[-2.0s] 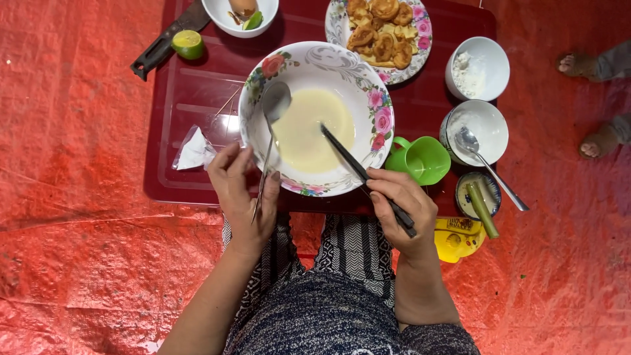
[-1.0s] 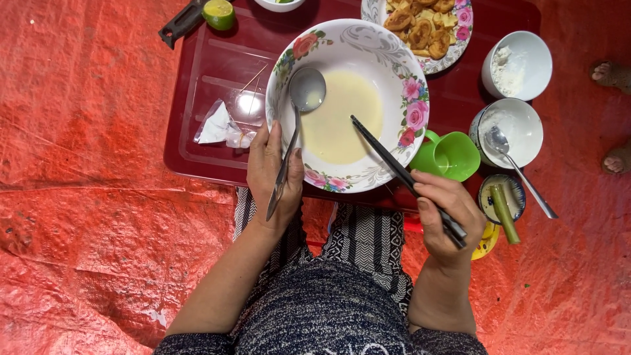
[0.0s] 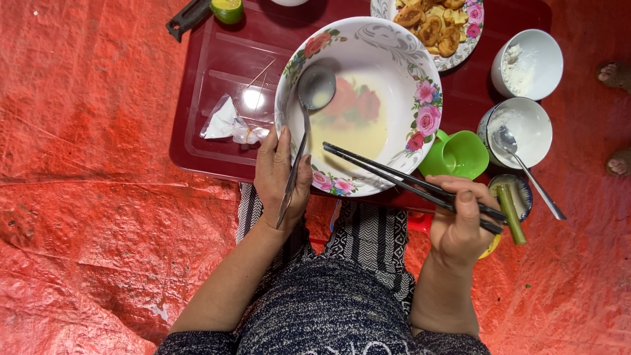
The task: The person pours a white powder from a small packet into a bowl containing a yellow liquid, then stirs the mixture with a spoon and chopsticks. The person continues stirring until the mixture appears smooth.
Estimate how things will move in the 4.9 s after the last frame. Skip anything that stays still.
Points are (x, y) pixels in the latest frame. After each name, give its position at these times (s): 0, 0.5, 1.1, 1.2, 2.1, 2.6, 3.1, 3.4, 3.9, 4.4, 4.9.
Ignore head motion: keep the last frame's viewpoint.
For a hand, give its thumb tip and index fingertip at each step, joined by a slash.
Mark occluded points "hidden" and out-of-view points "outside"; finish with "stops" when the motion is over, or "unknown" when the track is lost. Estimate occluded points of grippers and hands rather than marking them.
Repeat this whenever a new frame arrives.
metal ladle spoon: (306, 131) (307, 121) (303, 119) (305, 114) (343, 129) (341, 117) (346, 128) (350, 125) (311, 110) (337, 128) (343, 124)
pair of black chopsticks: (414, 184) (452, 177) (437, 170) (448, 167) (480, 175) (468, 175) (458, 176) (450, 179) (392, 144) (413, 187) (415, 155)
left hand: (305, 159)/(284, 131) (308, 137)/(304, 122) (302, 134)/(302, 127) (304, 128)/(305, 125) (333, 131)/(332, 125) (332, 144)/(325, 137) (331, 176)/(333, 160) (325, 180)/(347, 158) (313, 130)/(315, 123) (338, 138)/(332, 140) (334, 131)/(333, 135)
right hand: (464, 191)/(450, 189) (492, 186)/(478, 181) (478, 182)/(461, 176) (493, 185)/(480, 176) (530, 202)/(517, 195) (515, 199)/(503, 193) (503, 201)/(492, 191) (490, 203)/(478, 192) (407, 153)/(397, 147) (424, 201)/(416, 193) (416, 166)/(411, 160)

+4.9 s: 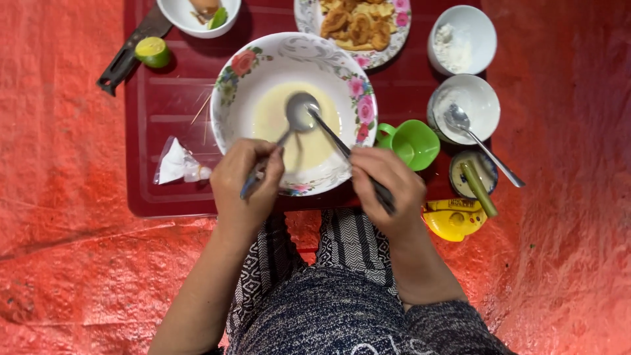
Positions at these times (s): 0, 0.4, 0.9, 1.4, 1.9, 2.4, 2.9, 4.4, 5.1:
metal ladle spoon: (282, 140) (268, 170) (264, 134) (320, 156) (264, 173) (325, 179) (252, 193) (329, 135) (311, 174)
pair of black chopsticks: (350, 158) (351, 194) (319, 150) (372, 176) (324, 181) (382, 198) (317, 193) (373, 155) (378, 192)
left hand: (275, 149)/(275, 153) (269, 177)/(259, 178) (274, 146)/(260, 152) (330, 167)/(315, 173) (279, 186)/(266, 196) (336, 193)/(322, 195) (267, 209)/(254, 219) (338, 148)/(329, 151) (323, 185)/(315, 180)
right hand: (353, 168)/(348, 163) (356, 207)/(348, 200) (323, 166)/(314, 158) (372, 179)/(368, 175) (331, 194)/(322, 186) (382, 204)/(377, 196) (322, 206)/(316, 201) (371, 163)/(364, 152) (379, 202)/(368, 192)

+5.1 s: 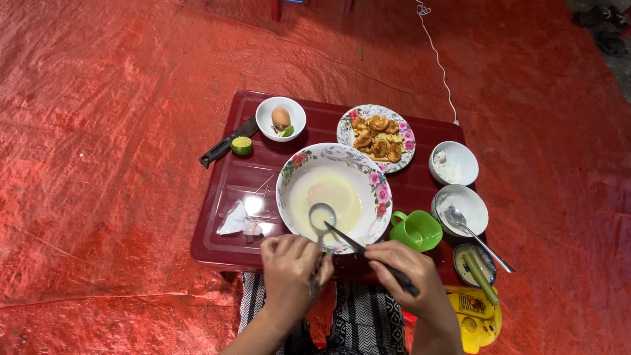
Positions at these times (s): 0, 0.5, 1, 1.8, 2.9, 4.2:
metal ladle spoon: (319, 242) (331, 214) (300, 247) (295, 230) (314, 194) (304, 217)
pair of black chopsticks: (371, 257) (366, 233) (347, 262) (343, 241) (398, 238) (401, 237)
left hand: (328, 252)/(322, 246) (340, 231)/(332, 231) (309, 263)/(297, 268) (301, 244)/(293, 247) (321, 208)/(318, 208) (303, 238)/(296, 233)
right hand: (372, 265)/(363, 257) (365, 239)/(360, 231) (347, 275)/(340, 267) (346, 253)/(337, 246) (408, 245)/(407, 240) (418, 244)/(414, 240)

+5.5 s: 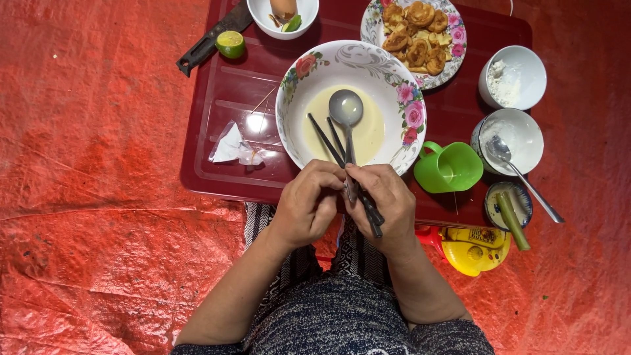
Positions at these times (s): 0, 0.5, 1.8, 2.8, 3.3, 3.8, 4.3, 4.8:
metal ladle spoon: (348, 141) (351, 143) (337, 149) (390, 142) (349, 131) (366, 171) (391, 148) (397, 122)
pair of black chopsticks: (345, 172) (342, 173) (295, 170) (291, 173) (289, 168) (293, 169) (292, 166) (303, 159)
left hand: (335, 190)/(342, 186) (353, 186)/(357, 182) (306, 179)/(308, 170) (299, 175)/(303, 168) (299, 172)/(303, 166) (302, 173)/(306, 167) (301, 180)/(299, 166) (317, 163)/(316, 153)
right hand: (344, 189)/(346, 167) (343, 195)/(350, 165) (337, 184)/(339, 174) (407, 153)/(402, 155) (364, 147)/(359, 148) (391, 185)/(382, 188) (410, 144)/(405, 148) (417, 136)/(407, 128)

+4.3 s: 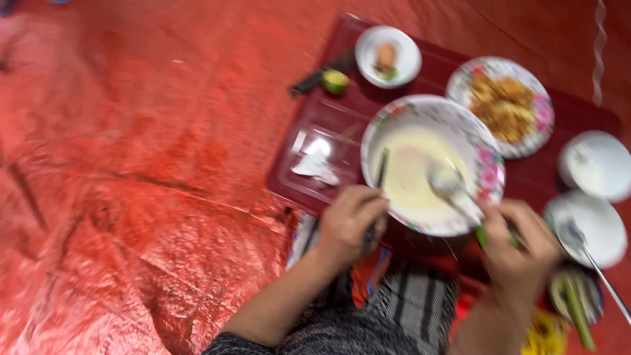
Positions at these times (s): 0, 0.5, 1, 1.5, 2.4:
metal ladle spoon: (469, 206) (474, 184) (439, 184) (447, 178) (462, 165)
pair of black chopsticks: (377, 199) (388, 195) (394, 199) (399, 196) (379, 197)
left hand: (382, 214)/(383, 201) (401, 202)/(401, 193) (409, 206)/(409, 199) (411, 203)/(411, 195) (383, 208)/(387, 200)
right hand: (491, 208)/(485, 211) (494, 201)/(483, 192) (467, 196)/(452, 191) unknown

